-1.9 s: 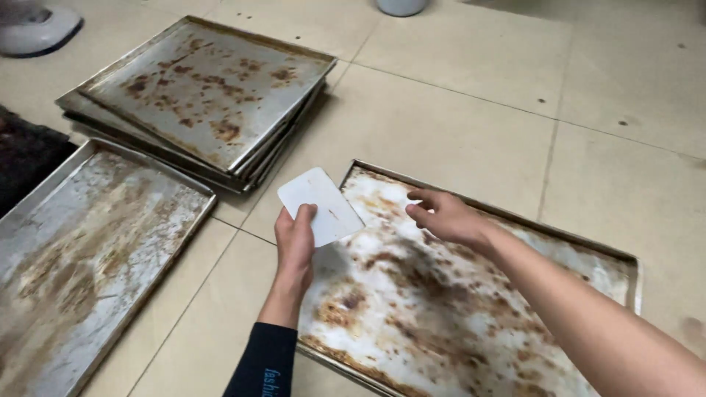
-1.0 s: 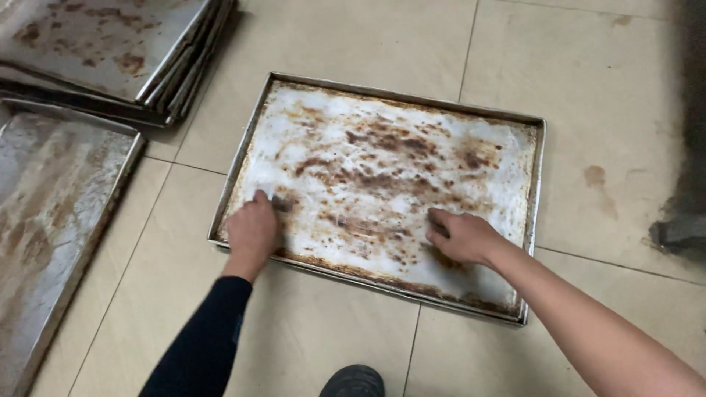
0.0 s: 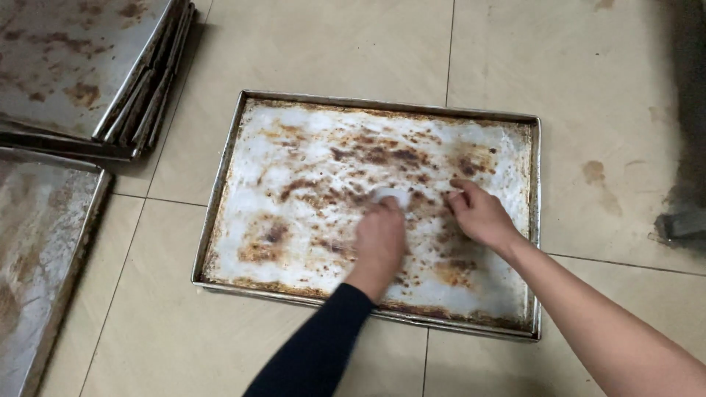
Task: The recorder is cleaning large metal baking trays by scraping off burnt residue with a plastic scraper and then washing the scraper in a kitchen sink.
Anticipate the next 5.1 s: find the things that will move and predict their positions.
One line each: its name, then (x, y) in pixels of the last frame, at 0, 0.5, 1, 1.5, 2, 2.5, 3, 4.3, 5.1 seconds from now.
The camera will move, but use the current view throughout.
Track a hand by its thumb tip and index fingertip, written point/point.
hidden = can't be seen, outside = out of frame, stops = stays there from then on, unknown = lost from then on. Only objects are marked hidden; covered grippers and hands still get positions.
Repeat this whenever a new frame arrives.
white plastic scraper: (389, 200) (418, 195) (448, 190) (391, 226) (230, 131) (469, 160) (264, 104) (529, 200) (509, 266)
left hand: (388, 225)/(380, 203) (250, 152)/(232, 146) (432, 213)/(428, 201) (391, 247)/(383, 238) (237, 148)/(222, 129) (454, 169)/(453, 162) (271, 121)/(259, 112) (519, 203)/(524, 194) (504, 268)/(488, 248)
right hand: (444, 201)/(447, 187) (440, 209)/(445, 188) (498, 157)/(492, 149) (461, 167)/(463, 153) (425, 202)/(437, 180) (483, 169)/(488, 152) (450, 171)/(487, 135) (553, 197)/(552, 172) (551, 203)/(552, 178)

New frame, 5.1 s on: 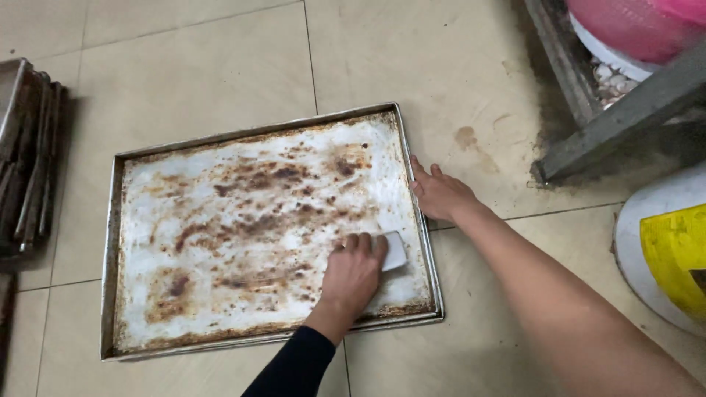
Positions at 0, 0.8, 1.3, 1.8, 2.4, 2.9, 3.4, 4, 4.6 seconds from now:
white plastic scraper: (388, 251) (394, 249) (339, 245) (304, 281) (419, 249) (408, 268) (461, 239) (503, 241) (426, 196)
left hand: (383, 255)/(366, 239) (396, 269)/(381, 251) (345, 248)/(319, 218) (309, 281)/(279, 259) (422, 255)/(406, 239) (406, 267)/(399, 245) (455, 237)/(453, 217) (497, 240)/(484, 216) (422, 195)/(421, 179)
right hand: (414, 180)/(414, 154) (422, 225)/(421, 191) (422, 228)/(429, 229) (427, 226)/(430, 228) (429, 226)/(431, 231) (435, 223)/(431, 229) (523, 208)/(507, 214) (602, 229)/(590, 226) (499, 218)/(496, 210)

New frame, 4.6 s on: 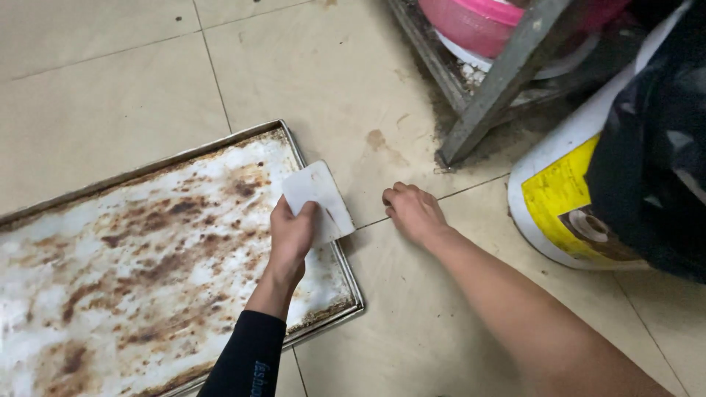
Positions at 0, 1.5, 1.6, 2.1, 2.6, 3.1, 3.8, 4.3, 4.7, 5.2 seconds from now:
white plastic scraper: (318, 204) (357, 169) (337, 173) (357, 150) (686, 32) outside (503, 248) (166, 243) (133, 291) outside
stained metal baking tray: (160, 276) (160, 276) (160, 276) (160, 276) (160, 276) (160, 276) (160, 276) (162, 288) (163, 265) (122, 246)
left hand: (313, 203)/(311, 189) (354, 166)/(356, 152) (333, 171)/(336, 159) (352, 145)/(355, 136) (688, 19)/outside outside (438, 234)/(508, 233) (153, 251)/(155, 230) (121, 301)/(122, 280) outside
right hand: (391, 210)/(388, 204) (413, 241)/(411, 236) (408, 240)/(404, 234) (419, 204)/(420, 200) outside outside outside (321, 234)/(332, 219) (311, 221)/(328, 219) (252, 185)/(255, 142)

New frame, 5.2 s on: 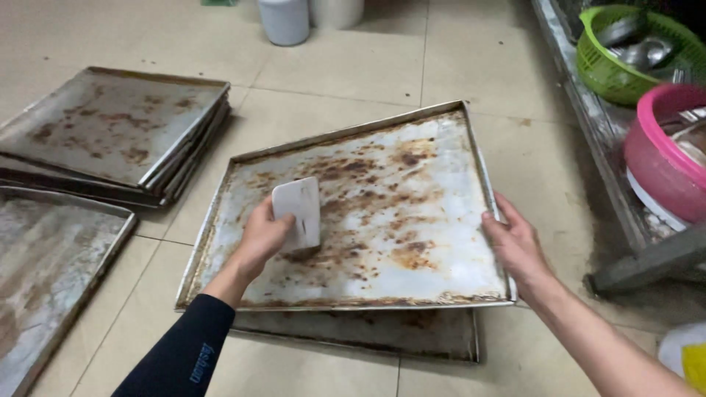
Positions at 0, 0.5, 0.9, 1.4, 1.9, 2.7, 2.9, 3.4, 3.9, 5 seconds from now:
white plastic scraper: (297, 215) (202, 150) (105, 187) (161, 213) (232, 243) (216, 266) (288, 273) (301, 255) (292, 232) hidden
stained metal baking tray: (347, 215) (289, 157) (182, 140) (113, 123) stops
left hand: (291, 219)/(292, 205) (195, 156)/(199, 148) (90, 194)/(95, 180) (148, 219)/(151, 207) (226, 243)/(232, 232) (221, 279)/(210, 273) (290, 283)/(278, 278) (303, 266)/(292, 249) (293, 241)/(288, 238) (369, 225)/(365, 220)
right hand: (482, 216)/(488, 192) (391, 164)/(405, 144) (212, 143)/(203, 148) (230, 181)/(242, 176) (351, 299)/(363, 294) (388, 256)/(389, 243) (391, 252)/(391, 251) (379, 262)/(376, 243) (385, 240)/(381, 242) (416, 181)/(413, 180)

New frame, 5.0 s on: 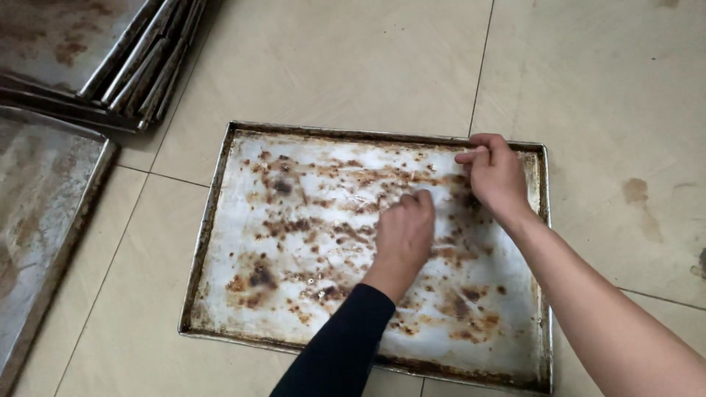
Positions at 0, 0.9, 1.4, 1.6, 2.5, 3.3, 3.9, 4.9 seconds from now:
white plastic scraper: hidden (420, 167) (317, 146) (439, 155) (533, 160) (381, 154) (480, 255) (380, 250)
stained metal baking tray: (373, 248) (373, 248) (366, 244) (364, 236) (364, 232) (364, 240) (366, 241) (366, 235)
left hand: (402, 205)/(398, 198) (408, 184)/(407, 171) (315, 158)/(309, 153) (433, 167)/(426, 161) (514, 166)/(533, 154) (384, 169)/(388, 154) (487, 273)/(479, 243) (390, 271)/(375, 256)
right hand: (480, 144)/(472, 138) (494, 158)/(484, 149) (548, 207)/(562, 182) (557, 203)/(561, 182) (571, 208)/(553, 191) (556, 262)/(562, 233) (560, 266)/(562, 236) (555, 273)/(548, 275)

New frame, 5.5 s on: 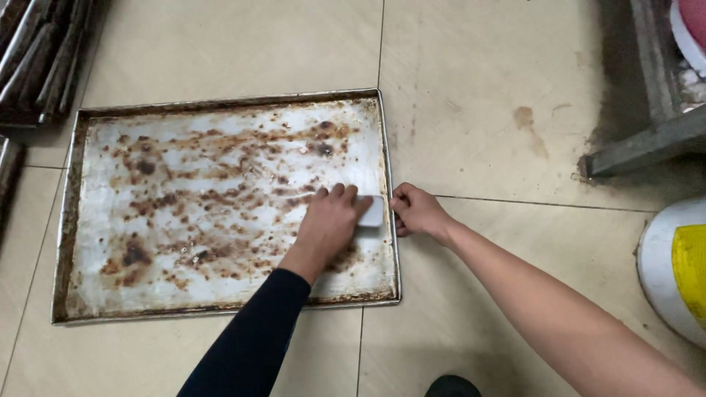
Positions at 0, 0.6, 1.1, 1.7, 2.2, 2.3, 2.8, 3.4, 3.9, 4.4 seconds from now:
white plastic scraper: (367, 211) (221, 209) (313, 233) (360, 235) (207, 252) (206, 254) (362, 233) (372, 247) (330, 212) (102, 183)
stained metal baking tray: (229, 204) (237, 202) (240, 200) (240, 194) (246, 192) (248, 191) (241, 194) (237, 203) (253, 207) (218, 218)
left hand: (353, 212)/(362, 201) (217, 227)/(212, 204) (313, 251)/(303, 227) (365, 247)/(347, 228) (213, 244)/(195, 227) (213, 251)/(193, 234) (367, 244)/(346, 220) (374, 241)/(368, 221) (332, 205)/(329, 187) (76, 180)/(90, 150)
right hand: (391, 199)/(391, 205) (392, 199)/(393, 206) (393, 200)/(394, 210) (394, 204)/(391, 219) (395, 203)/(390, 217) (394, 203)/(390, 218) (397, 211)/(394, 224) (398, 219)/(398, 226) (392, 215)/(387, 203) (385, 224)/(398, 178)

